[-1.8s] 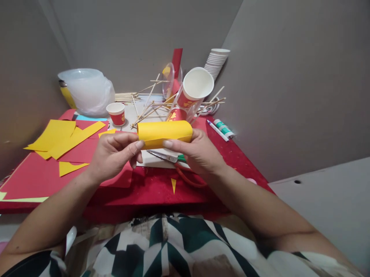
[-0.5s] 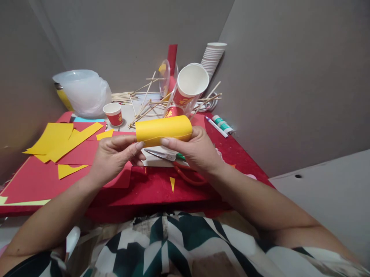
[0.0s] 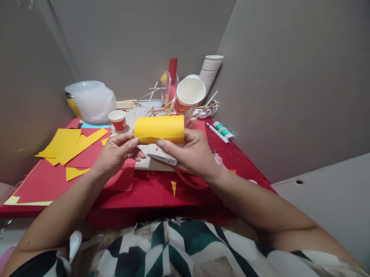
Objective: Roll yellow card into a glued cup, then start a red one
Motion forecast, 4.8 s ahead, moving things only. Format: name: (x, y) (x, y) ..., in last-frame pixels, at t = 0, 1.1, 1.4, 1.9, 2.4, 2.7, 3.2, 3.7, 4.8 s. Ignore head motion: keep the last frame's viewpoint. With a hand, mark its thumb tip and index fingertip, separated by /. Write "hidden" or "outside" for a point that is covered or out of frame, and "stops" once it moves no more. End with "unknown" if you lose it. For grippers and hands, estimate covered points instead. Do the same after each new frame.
rolled yellow card tube: (160, 129) (127, 116) (145, 147) (159, 133) (162, 154) (159, 159) (159, 159) (162, 158) (155, 154)
left hand: (142, 141)/(142, 138) (114, 132)/(117, 132) (123, 137)/(129, 141) (142, 144)/(142, 144) (150, 165)/(150, 166) (152, 168)/(147, 168) (153, 169)/(154, 157) (151, 162)/(152, 162) (152, 157)/(147, 161)
right hand: (154, 144)/(152, 137) (180, 149)/(174, 139) (175, 144)/(171, 132) (206, 143)/(205, 131) (162, 157)/(152, 150) (159, 156)/(156, 158) (160, 152)/(160, 155) (160, 153)/(166, 155) (154, 154)/(147, 142)

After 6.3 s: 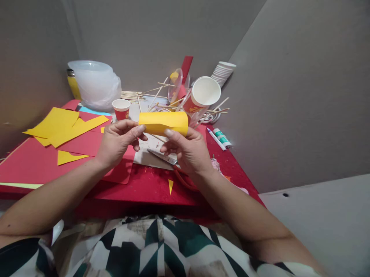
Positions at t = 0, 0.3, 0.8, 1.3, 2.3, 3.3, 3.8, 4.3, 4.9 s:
left hand: (146, 128)/(142, 131) (148, 130)/(143, 132) (151, 134)/(143, 135) (153, 136)/(144, 138) (150, 135)/(142, 139) (156, 144)/(152, 138) (157, 140)/(151, 132) (157, 137)/(147, 138) (150, 134)/(146, 141)

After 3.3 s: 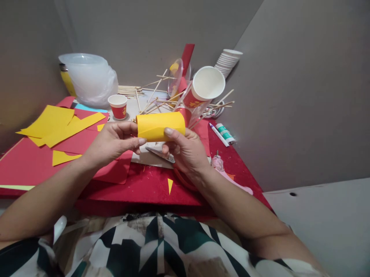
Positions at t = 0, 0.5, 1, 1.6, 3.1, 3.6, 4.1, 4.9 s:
left hand: (151, 143)/(147, 136) (152, 140)/(146, 130) (152, 136)/(142, 137) (145, 133)/(141, 141) (152, 136)/(143, 131) (151, 142)/(144, 132) (150, 138)/(137, 147) (148, 136)/(141, 143)

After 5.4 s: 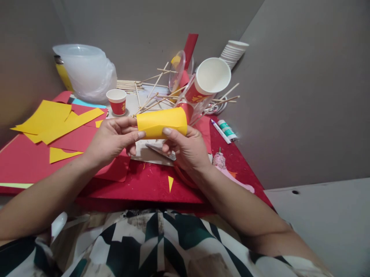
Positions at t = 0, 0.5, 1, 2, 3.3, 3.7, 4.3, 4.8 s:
rolled yellow card tube: (162, 122) (161, 121) (158, 116) (153, 110) (153, 153) (152, 154) (169, 143) (162, 146)
left hand: (151, 136)/(149, 126) (148, 131)/(146, 123) (144, 127)/(143, 120) (135, 116)/(133, 113) (145, 134)/(147, 134) (142, 135)/(146, 136) (132, 124)/(139, 111) (149, 141)/(149, 141)
right hand: (163, 128)/(163, 132) (163, 129)/(163, 131) (169, 123)/(166, 124) (191, 113)/(184, 109) (164, 148)/(155, 146) (163, 149)/(153, 147) (171, 135)/(174, 127) (164, 134)/(166, 138)

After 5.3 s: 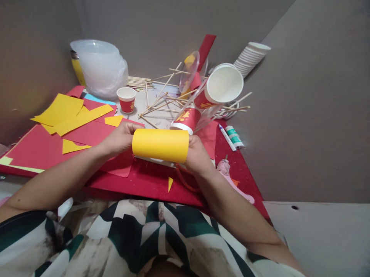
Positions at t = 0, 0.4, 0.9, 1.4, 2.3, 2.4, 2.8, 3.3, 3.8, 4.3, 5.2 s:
rolled yellow card tube: (161, 145) (152, 139) (148, 134) (151, 138) (160, 148) (162, 150) (163, 153) (165, 161) (159, 145) (164, 152) (175, 143)
left hand: (156, 146)/(151, 143) (147, 137)/(145, 136) (146, 130)/(147, 128) unknown
right hand: (161, 148)/(161, 145) (170, 136)/(168, 151) (172, 137)/(169, 152) (170, 142)/(169, 154) (162, 150)/(166, 146) (163, 152)/(167, 145) (163, 151)/(163, 142) (165, 154)/(164, 148) (196, 128)/(182, 130) (167, 145)/(164, 144) (182, 140)/(178, 140)

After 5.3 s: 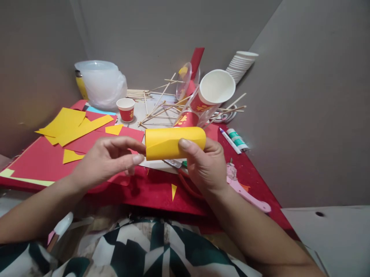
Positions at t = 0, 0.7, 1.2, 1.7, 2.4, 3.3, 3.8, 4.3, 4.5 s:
rolled yellow card tube: (175, 143) (167, 141) (164, 142) (161, 139) (163, 142) (161, 144) (163, 145) stops
left hand: (143, 157)/(146, 152) (156, 148)/(157, 150) (152, 148)/(152, 153) (150, 145)/(147, 153) (153, 150)/(153, 154) (150, 142)/(142, 157) (151, 146)/(148, 159) (152, 151)/(150, 158) (156, 159)/(156, 150)
right hand: (180, 140)/(176, 141) (172, 140)/(168, 143) (172, 139)/(168, 142) (184, 130)/(173, 136) (168, 140)/(166, 142) (168, 139)/(168, 142) (169, 138)/(168, 142) stops

